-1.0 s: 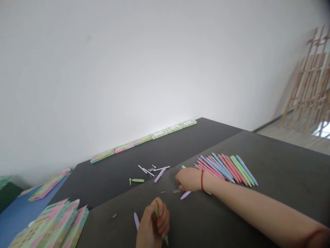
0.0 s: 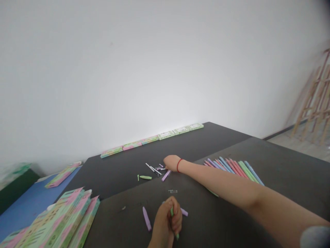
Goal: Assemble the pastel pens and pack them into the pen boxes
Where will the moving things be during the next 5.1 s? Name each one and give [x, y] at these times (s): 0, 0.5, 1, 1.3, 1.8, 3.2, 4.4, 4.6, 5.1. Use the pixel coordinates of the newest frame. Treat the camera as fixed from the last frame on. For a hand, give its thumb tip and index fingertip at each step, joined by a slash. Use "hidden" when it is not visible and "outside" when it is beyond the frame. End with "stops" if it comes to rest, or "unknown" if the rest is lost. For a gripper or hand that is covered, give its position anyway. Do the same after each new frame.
green pen barrel: [174, 222] [174, 217] [175, 215] [173, 216] [174, 219] [178, 230] [176, 226] stops
green pen tip section: [146, 177] [146, 177] [146, 177] [146, 177] [146, 177] [177, 167] [165, 164] [163, 164] [177, 174]
white ink refill: [163, 169] [163, 163] [174, 187] [173, 195] stops
right hand: [166, 169]/[168, 166] [163, 164]/[163, 164] [174, 184]/[175, 185] [177, 201]/[177, 200] [174, 178]/[172, 178] [175, 163]/[181, 167] [156, 175]/[158, 176] [161, 172]/[166, 177] [171, 181]/[174, 183]

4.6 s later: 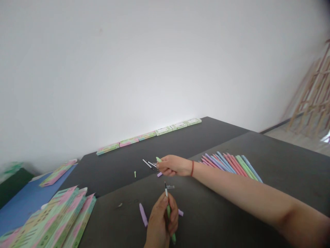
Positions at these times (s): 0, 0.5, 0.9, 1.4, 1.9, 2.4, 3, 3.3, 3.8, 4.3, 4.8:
green pen barrel: [171, 222] [172, 223] [172, 224] [170, 222] [171, 221] [172, 223] [161, 196] [159, 197] stops
green pen tip section: [159, 160] [172, 171] [174, 171] [172, 179] [179, 166] [174, 170] [170, 182] [170, 186] [171, 192] [166, 196] hidden
left hand: [168, 195]/[173, 208] [169, 196]/[175, 210] [169, 196]/[174, 209] [168, 195]/[173, 208] [169, 195]/[174, 208] [171, 196]/[176, 208] [162, 196]/[164, 195] [159, 198]/[162, 189] [161, 199]/[165, 194] [156, 203]/[160, 188] [154, 204]/[160, 186]
right hand: [156, 168]/[161, 173] [166, 178]/[170, 179] [166, 178]/[170, 179] [164, 188]/[168, 187] [175, 158]/[173, 170] [170, 163]/[170, 175] [164, 188]/[162, 190] [163, 192]/[168, 186] [164, 199]/[168, 195] [166, 194]/[175, 202] [167, 201]/[171, 204]

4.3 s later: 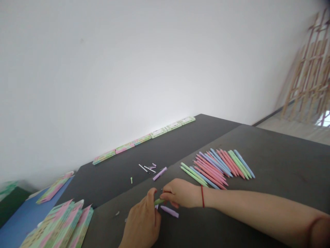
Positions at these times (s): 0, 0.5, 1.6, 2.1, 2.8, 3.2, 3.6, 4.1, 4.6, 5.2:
green pen barrel: [156, 203] [156, 204] [155, 203] [148, 193] [152, 193] [162, 197] [157, 196] [145, 202] [146, 203] [167, 185]
green pen tip section: [162, 200] hidden hidden [163, 187] [162, 190] [175, 194] [180, 196] [167, 211] [168, 211] [179, 194]
left hand: [152, 208]/[156, 193] [151, 210]/[156, 191] [150, 207]/[156, 187] [149, 195]/[151, 191] [151, 196]/[154, 192] [163, 202]/[163, 193] [146, 187]/[158, 193] [137, 191]/[135, 201] [137, 190]/[137, 199] [155, 188]/[163, 183]
right hand: [161, 198]/[171, 205] [162, 205]/[167, 208] [158, 205]/[162, 203] [161, 190]/[165, 188] [164, 188]/[167, 194] [178, 196]/[179, 197] [179, 200]/[180, 197] [178, 195]/[177, 199] [179, 207]/[178, 210] [182, 201]/[190, 205]

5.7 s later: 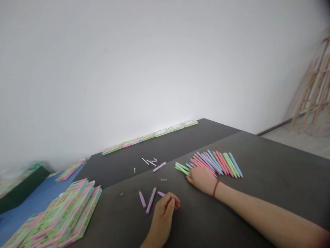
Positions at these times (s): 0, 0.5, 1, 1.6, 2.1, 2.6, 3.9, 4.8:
white ink refill: [151, 163] [151, 163] [151, 163] [151, 163] [151, 165] [153, 176] [167, 169] hidden
left hand: [174, 200]/[180, 208] [180, 208]/[184, 214] [178, 207]/[182, 212] [179, 208]/[185, 213] [179, 209]/[186, 213] [159, 190]/[162, 200] [161, 179]/[163, 180] [165, 180]/[166, 180]
right hand: [188, 176]/[193, 178] [184, 172]/[179, 167] [178, 167]/[178, 166] [151, 161]/[152, 158] [144, 165]/[146, 162] [152, 170]/[154, 175] [167, 173]/[168, 176] [166, 183]/[166, 185]

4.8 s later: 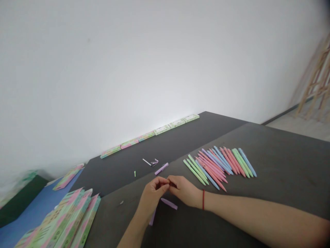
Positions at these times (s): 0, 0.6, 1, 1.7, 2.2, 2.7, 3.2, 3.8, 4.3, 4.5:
small purple clicker piece: hidden [156, 160] [156, 160] [158, 178] [160, 178] [162, 178] [162, 181] stops
left hand: [168, 185]/[169, 184] [152, 164]/[154, 165] [154, 162]/[153, 164] [159, 178]/[155, 178] [159, 177]/[157, 177] [159, 180]/[159, 182] [159, 182]/[159, 187] [160, 183]/[158, 191] [161, 182]/[160, 191] [161, 183]/[160, 193]
right hand: [169, 188]/[170, 191] [172, 176]/[168, 182] [168, 178]/[162, 179] [165, 187]/[164, 187] [170, 175]/[165, 176] [168, 178]/[164, 177] [168, 181]/[165, 182] [167, 180]/[164, 181] [166, 182]/[164, 185] [167, 182]/[165, 186]

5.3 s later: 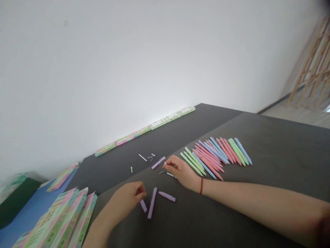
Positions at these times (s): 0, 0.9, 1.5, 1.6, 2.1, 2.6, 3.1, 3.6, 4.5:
white ink refill: [171, 175] [171, 175] [171, 175] [171, 175] [171, 175] [171, 175] [171, 175] [178, 162] [166, 155]
purple pen barrel: [153, 203] [153, 184] [129, 166] [118, 173] [135, 180] [152, 179] [157, 181] [144, 178] [158, 184]
purple pen tip section: [143, 205] [143, 205] [112, 223] [107, 226] [139, 210] [162, 167] stops
small purple clicker piece: [165, 163] [166, 164] [170, 159] [171, 158] [169, 164] [169, 158] hidden hidden hidden
left hand: [144, 192]/[143, 198] [152, 180]/[150, 183] [129, 171]/[128, 171] [117, 179]/[116, 180] [133, 184]/[133, 185] [150, 182]/[149, 183] [157, 184]/[159, 180] [146, 181]/[150, 179] [158, 186]/[162, 187]
right hand: [166, 167]/[166, 169] [165, 168]/[164, 171] [168, 164]/[166, 164] [169, 162]/[167, 163] [168, 169]/[165, 170] [167, 164]/[164, 165] [164, 173]/[157, 173] [178, 163]/[178, 161] [166, 156]/[169, 158]

